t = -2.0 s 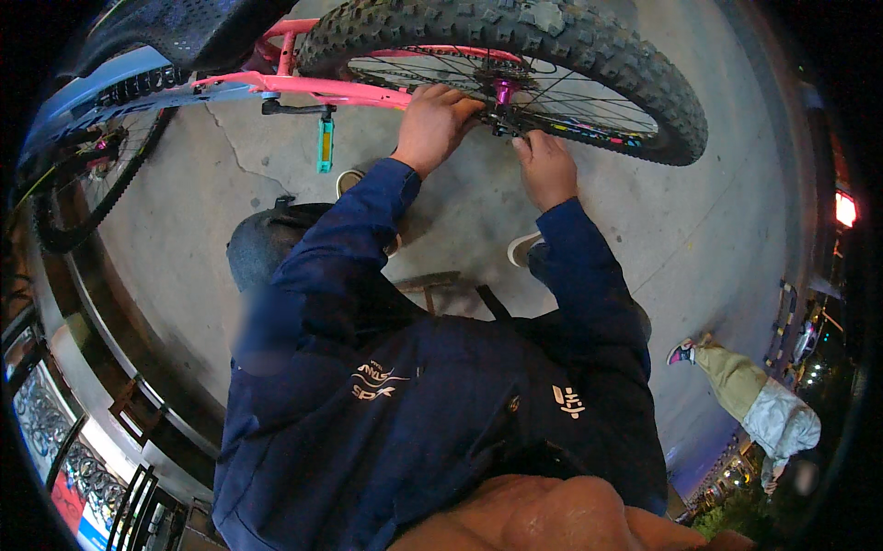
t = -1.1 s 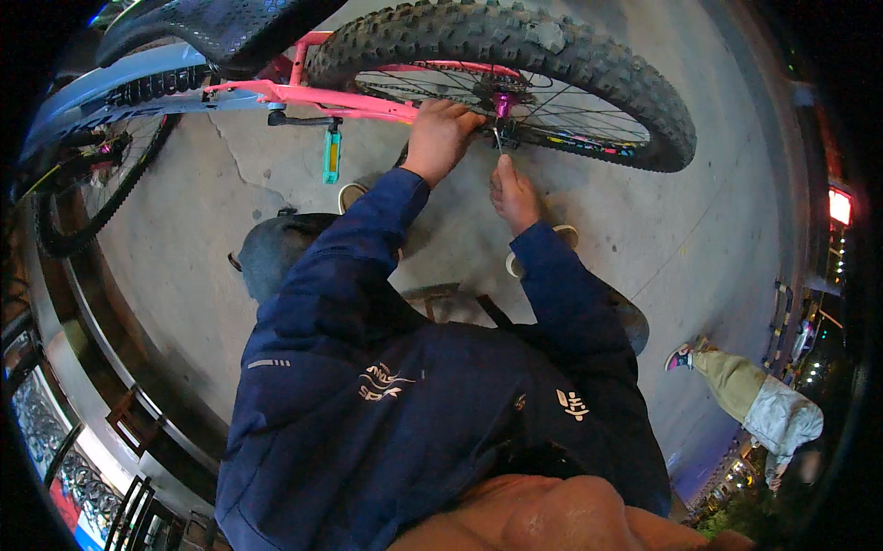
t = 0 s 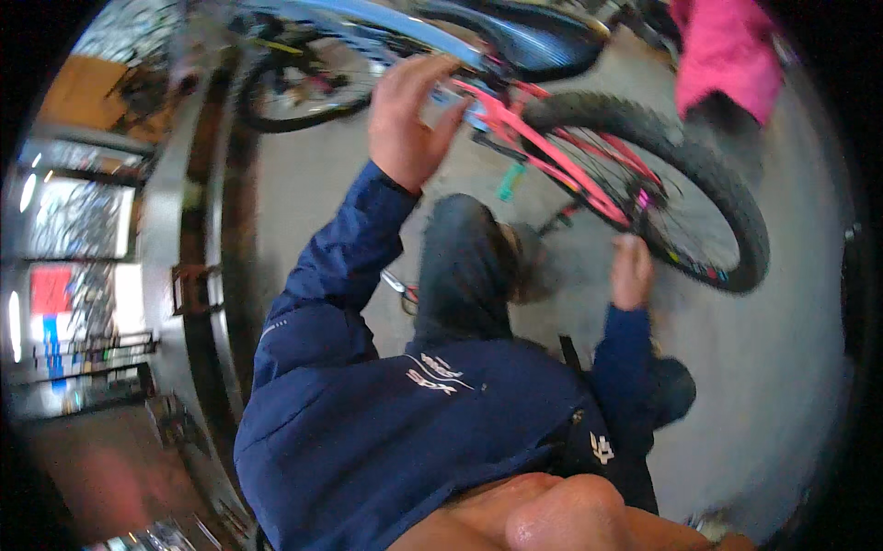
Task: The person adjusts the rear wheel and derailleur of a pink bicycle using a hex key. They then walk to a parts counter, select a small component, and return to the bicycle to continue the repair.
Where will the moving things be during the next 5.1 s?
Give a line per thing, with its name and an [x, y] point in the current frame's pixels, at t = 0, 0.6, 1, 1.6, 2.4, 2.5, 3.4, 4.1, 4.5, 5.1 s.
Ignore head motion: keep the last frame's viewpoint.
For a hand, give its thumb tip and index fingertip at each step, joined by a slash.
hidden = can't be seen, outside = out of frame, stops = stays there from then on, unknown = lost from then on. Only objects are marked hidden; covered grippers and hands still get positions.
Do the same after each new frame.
pink and blue mountain bike: [469, 90] [459, 87] [455, 92] [477, 100] [450, 109] [448, 110] [468, 113] [452, 118] [421, 94] [351, 79]
L-shaped metal hex key: [631, 230] [623, 238] [664, 258] [718, 287] hidden hidden hidden hidden hidden hidden
left hand: [466, 105]/[458, 68] [202, 52]/[183, 51] [165, 79]/[152, 84] [157, 95]/[140, 104] [133, 138]/[109, 140] [129, 146]/[122, 135] [142, 132]/[131, 122] [177, 67]/[159, 67] [175, 66]/[162, 61] [142, 100]/[152, 80]
right hand: [627, 241]/[617, 244] [619, 248]/[619, 249] [661, 257]/[661, 249] [718, 267]/[714, 259] [568, 260]/[567, 241] [573, 270]/[573, 261] [564, 224]/[563, 218] [521, 56]/[547, 21] [528, 55]/[545, 20] [527, 57]/[536, 20]

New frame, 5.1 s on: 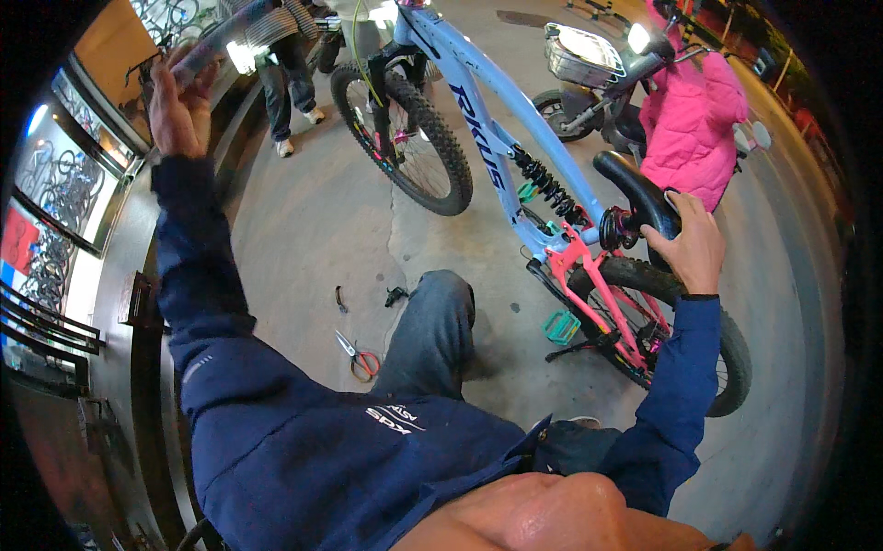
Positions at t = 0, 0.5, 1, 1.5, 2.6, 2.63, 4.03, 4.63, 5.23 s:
pink and blue mountain bike: [531, 209] [518, 188] [511, 178] [489, 7] [487, 122] [480, 108] hidden hidden hidden
L-shaped metal hex key: hidden hidden hidden hidden hidden hidden [49, 192] [32, 224] [25, 256]
left hand: [162, 67]/[185, 43] [158, 84]/[166, 71] [151, 107]/[159, 98] [145, 103]/[173, 90] [125, 249]/[129, 264] [117, 249]/[118, 266] [50, 200]/[53, 200] [31, 228]/[32, 230] [26, 261]/[27, 261]
right hand: [655, 229]/[673, 194] [656, 239]/[676, 200] [683, 155]/[680, 163] outside/[611, 7] [475, 180]/[495, 202] [437, 186]/[457, 205] [48, 192]/[49, 193] [31, 227]/[33, 224] [24, 259]/[25, 259]

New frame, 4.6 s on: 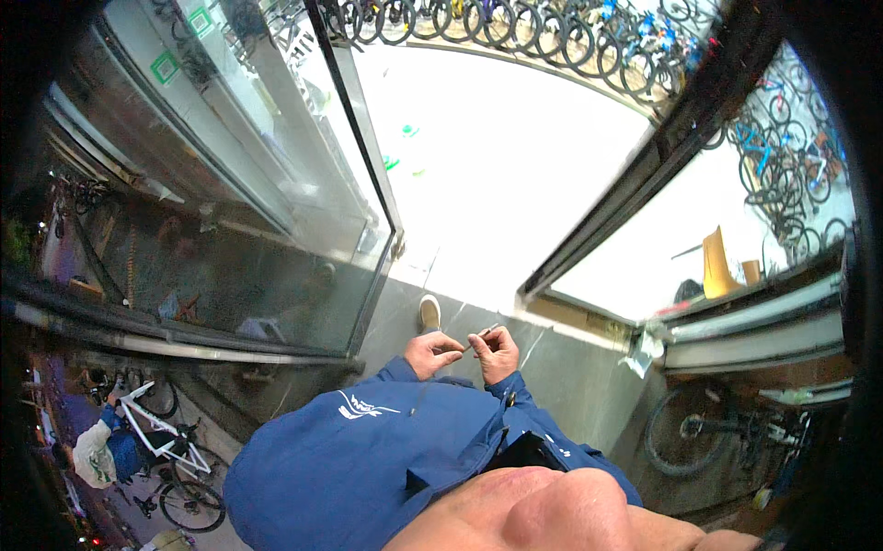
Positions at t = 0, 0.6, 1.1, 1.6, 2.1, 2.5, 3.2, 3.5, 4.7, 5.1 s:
L-shaped metal hex key: [484, 335] [508, 117] [478, 43] [479, 12] outside outside outside outside outside outside
left hand: [459, 356]/[459, 347] [493, 133]/[495, 131] [467, 52]/[467, 55] [441, 18]/[442, 20] [393, 12]/[394, 14] outside [303, 5]/[306, 6] [285, 9]/[284, 10] outside outside
right hand: [472, 337]/[482, 340] [499, 119]/[500, 122] [471, 45]/[470, 47] [473, 10]/[471, 12] outside outside outside outside outside outside

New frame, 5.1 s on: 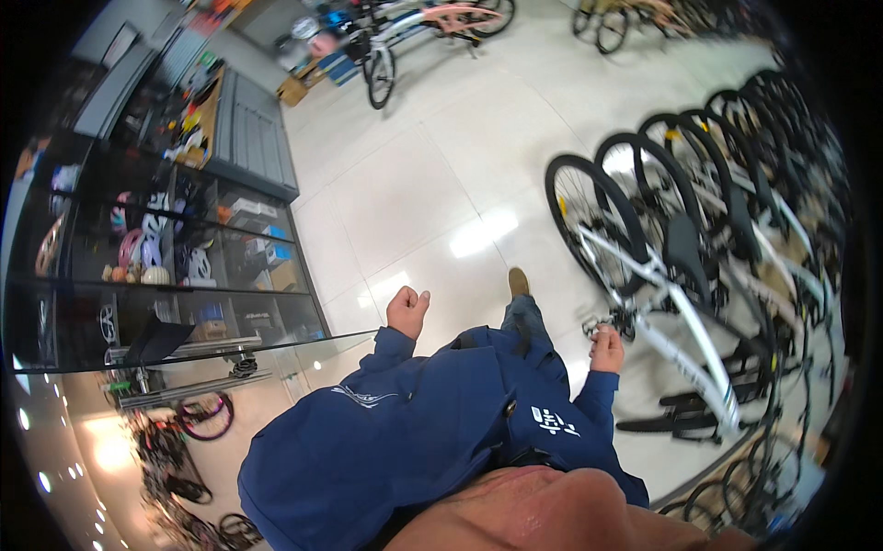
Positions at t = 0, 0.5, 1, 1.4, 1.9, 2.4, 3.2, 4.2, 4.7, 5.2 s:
L-shaped metal hex key: [602, 328] [411, 143] [355, 85] [305, 64] [245, 82] [232, 95] [247, 97] stops
wide grey drawer full of small parts: hidden [227, 121] [227, 121] [227, 121] [227, 121] [228, 121] [246, 123] [251, 124] stops
left hand: [425, 293]/[412, 307] [362, 211]/[360, 225] [288, 149]/[287, 159] [264, 133]/[267, 137] [232, 137]/[236, 141] [233, 143]/[234, 143] [253, 121]/[254, 124] [253, 118]/[254, 119] [243, 126]/[245, 121] [241, 139]/[244, 135]
right hand: [602, 326]/[596, 325] [415, 143]/[414, 151] [354, 84]/[356, 91] [304, 66]/[308, 69] [246, 81]/[248, 82] [233, 93]/[234, 95] [249, 96]/[249, 97] stops

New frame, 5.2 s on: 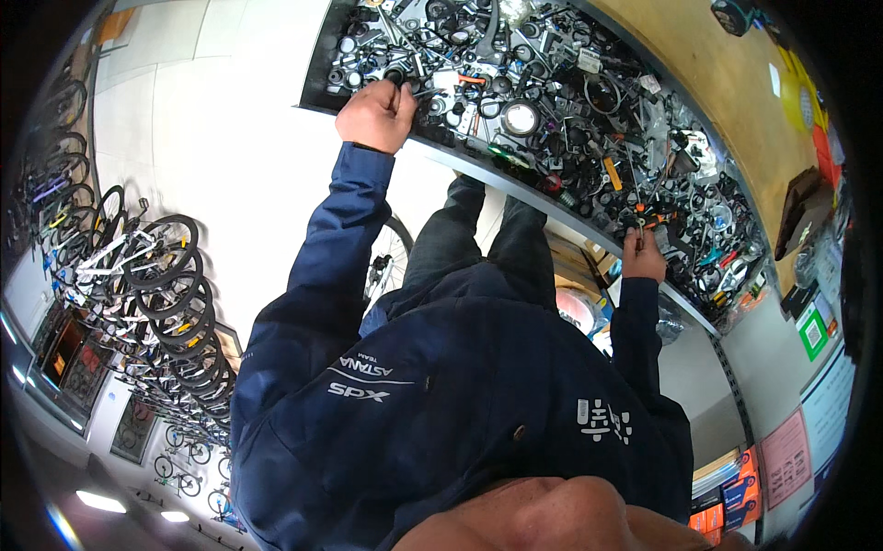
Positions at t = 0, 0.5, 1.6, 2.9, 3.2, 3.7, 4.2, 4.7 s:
L-shaped metal hex key: [642, 234] [636, 234] [630, 174] [594, 173] [633, 176] [686, 202] [676, 209] [626, 191]
left hand: [410, 86]/[391, 106] [405, 86]/[390, 107] [372, 76]/[362, 100] [363, 76]/[355, 96] [368, 75]/[360, 95] [360, 74]/[352, 92] [357, 75]/[346, 94] [365, 74]/[355, 96]
right hand: [629, 231]/[636, 235] [631, 229]/[636, 231] [618, 174]/[624, 163] [590, 178]/[593, 164] [628, 181]/[623, 173] [681, 199]/[669, 199] [668, 204]/[658, 209] [614, 195]/[619, 178]

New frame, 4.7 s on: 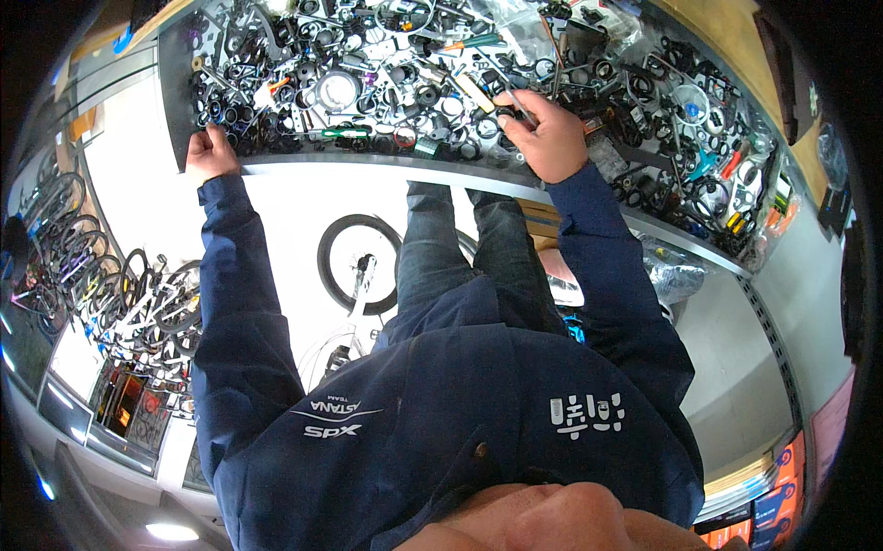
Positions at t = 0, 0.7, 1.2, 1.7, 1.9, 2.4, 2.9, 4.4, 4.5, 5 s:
L-shaped metal hex key: [520, 107] [499, 41] [499, 30] [437, 7] [471, 10] [422, 21] [420, 15] outside outside outside
right hand: [502, 119]/[505, 95] [480, 46]/[484, 22] [492, 33]/[492, 10] [433, 21]/outside [467, 21]/outside [416, 30]/[419, 6] [404, 31]/[396, 23] outside outside [448, 1]/outside

